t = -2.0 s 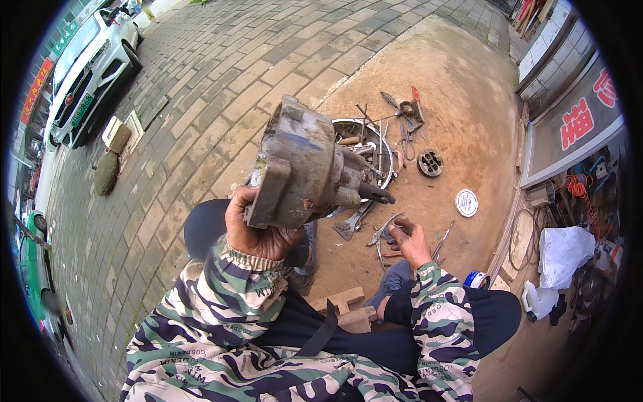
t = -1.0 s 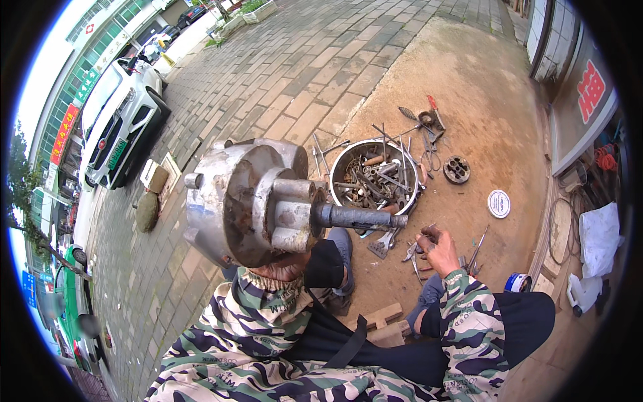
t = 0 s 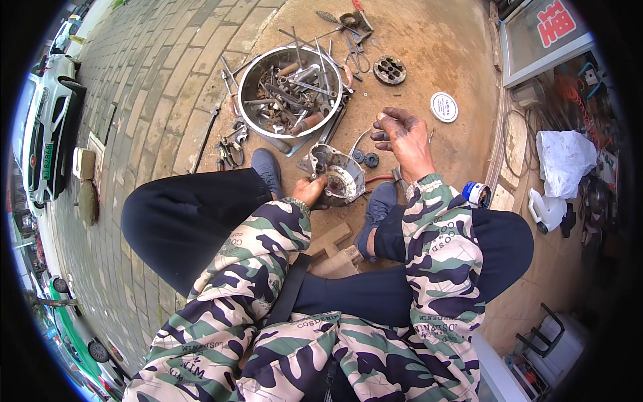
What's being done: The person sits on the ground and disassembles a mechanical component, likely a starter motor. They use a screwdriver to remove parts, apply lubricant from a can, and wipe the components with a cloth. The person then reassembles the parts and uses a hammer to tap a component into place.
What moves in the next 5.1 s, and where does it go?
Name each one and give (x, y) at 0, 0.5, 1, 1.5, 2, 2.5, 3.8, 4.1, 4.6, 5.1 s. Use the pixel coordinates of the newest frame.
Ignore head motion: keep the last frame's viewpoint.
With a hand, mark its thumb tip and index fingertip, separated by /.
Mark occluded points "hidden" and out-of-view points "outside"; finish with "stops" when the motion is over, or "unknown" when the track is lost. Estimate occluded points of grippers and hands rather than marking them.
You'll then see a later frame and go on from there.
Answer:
dirty brown rag: hidden hidden (254, 237) (257, 243) (127, 237) outside outside outside (377, 21) outside
left hand: (326, 178)/(327, 187) (116, 167)/(138, 108) (245, 238)/(229, 227) (256, 240)/(246, 235) (106, 247)/(111, 224) outside outside outside outside outside
right hand: (380, 116)/(383, 113) (388, 112)/(391, 109) (425, 124)/(426, 124) (391, 114)/(395, 110) (371, 65)/(371, 58) outside outside (190, 10)/outside outside (224, 16)/outside

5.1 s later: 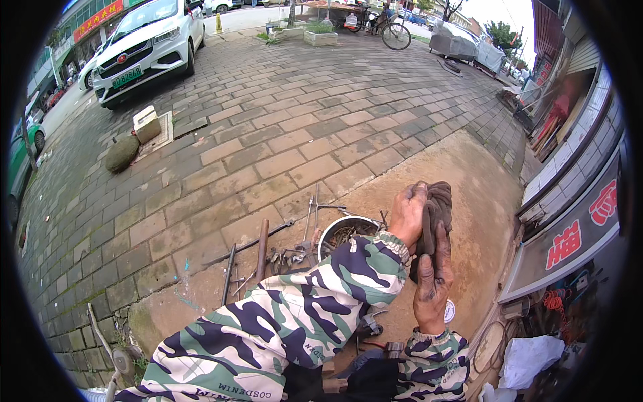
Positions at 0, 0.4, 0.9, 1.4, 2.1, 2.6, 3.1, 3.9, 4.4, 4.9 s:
dirty brown rag: (435, 216) (442, 245) (427, 237) (433, 272) (426, 244) (458, 245) (428, 269) (445, 256) (422, 233) (418, 260)
left hand: (424, 185)/(427, 194) (440, 225)/(442, 221) (419, 203)/(424, 211) (434, 255)/(434, 244) (422, 193)/(441, 201) (448, 257)/(454, 241) (446, 232)/(440, 207) (444, 251)/(445, 227) (416, 227)/(420, 212) (419, 225)/(420, 229)
right hand: (424, 256)/(436, 224) (447, 240)/(454, 211) (437, 247)/(443, 219) (459, 245)/(454, 216) (413, 258)/(430, 235) (452, 243)/(461, 230) (434, 251)/(436, 235) (468, 240)/(456, 228) (401, 258)/(423, 218) (449, 249)/(434, 219)

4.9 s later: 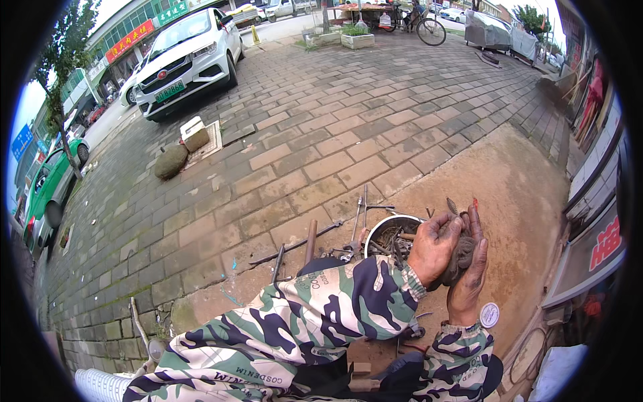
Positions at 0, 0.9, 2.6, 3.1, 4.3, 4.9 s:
dirty brown rag: (459, 253) (453, 258) (445, 270) (456, 269) (452, 269) (396, 261)
left hand: (461, 217)/(463, 221) (445, 252)/(458, 230) (451, 251)/(460, 237) (469, 225)/(496, 260) (455, 260)/(463, 247) (401, 238)/(410, 243)
right hand: (489, 240)/(475, 209) (464, 256)/(471, 235) (481, 255)/(466, 232) (458, 266)/(468, 243) (482, 284)/(485, 263) (438, 271)/(440, 267)

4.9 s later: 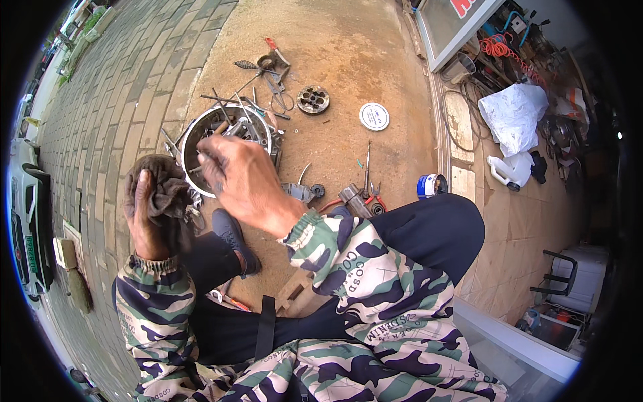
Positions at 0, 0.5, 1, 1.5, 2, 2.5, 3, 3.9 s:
grey metal gearbox housing with shaft: (295, 193) (295, 193) (295, 193) (292, 202) (281, 199) (289, 192) (279, 200) (281, 198)
dirty brown rag: (165, 196) (156, 172) (108, 196) (113, 201) (120, 200) (134, 207) (140, 205) (172, 189)
left hand: (141, 176)/(162, 165) (142, 187)/(165, 161) (59, 178)/(87, 156) (69, 188)/(87, 165) (77, 178)/(95, 158) (94, 174)/(114, 156) (102, 168)/(124, 155) (164, 166)/(163, 156)
right hand: (201, 162)/(209, 151) (160, 214)/(155, 164) (291, 146)/(295, 151) (311, 194)/(311, 204) (297, 214)/(299, 208) (303, 209)/(304, 207) (296, 215)/(298, 209) (299, 213)/(299, 211)

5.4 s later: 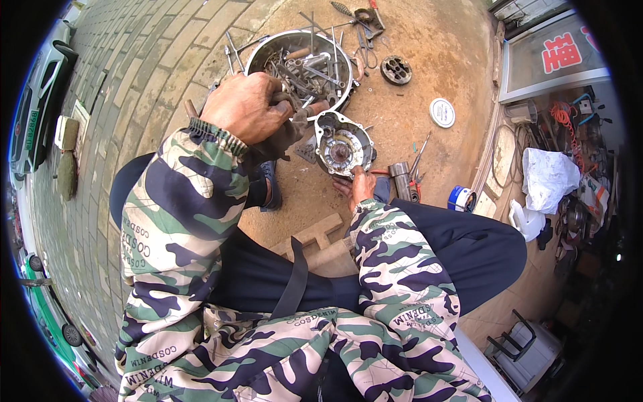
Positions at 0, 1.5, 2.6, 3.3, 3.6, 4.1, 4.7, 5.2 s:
grey metal gearbox housing with shaft: (344, 147) (416, 108) (386, 124) (382, 126) (379, 123) (369, 120) (372, 120) (392, 120)
dirty brown rag: (271, 133) (309, 183) stops
left hand: (281, 107)/(273, 98) (320, 84)/(340, 74) (334, 134)/(333, 113) (322, 129)/(326, 117) (317, 126)/(323, 120) (296, 117)/(314, 117) (306, 109)/(313, 122) (327, 105)/(341, 115)
right hand: (354, 166)/(348, 166) (461, 164)/(452, 133) (445, 171)/(429, 147) (446, 170)/(424, 149) (455, 169)/(422, 145) (448, 173)/(418, 145) (447, 172)/(415, 146) (445, 168)/(421, 150)

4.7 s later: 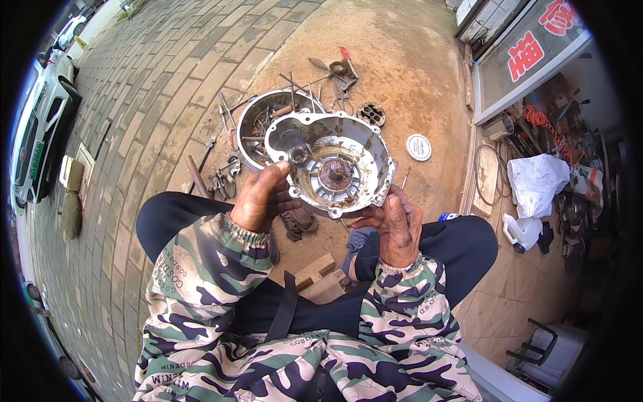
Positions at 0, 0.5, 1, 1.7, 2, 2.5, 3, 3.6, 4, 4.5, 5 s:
grey metal gearbox housing with shaft: (332, 164) (353, 161) (417, 159) (417, 162) (415, 162) (413, 162) (342, 176) (332, 186) (331, 185) (328, 186) (237, 125)
left hand: (280, 161)/(289, 171) (292, 157)/(308, 163) (301, 174)/(304, 155) (316, 198)/(319, 179) (316, 200)/(318, 177) (310, 193)/(312, 173) (249, 148)/(294, 148) (288, 189)/(291, 158) (290, 198)/(291, 152) (285, 186)/(291, 156) (197, 156)/(217, 137)
right hand: (395, 195)/(374, 179) (403, 193)/(382, 182) (446, 194)/(415, 180) (431, 191)/(396, 183) (430, 192)/(393, 184) (430, 195)/(394, 187) (390, 210)/(389, 181) (377, 215)/(383, 176) (379, 217)/(386, 174) (377, 215)/(379, 176) (428, 185)/(427, 169)

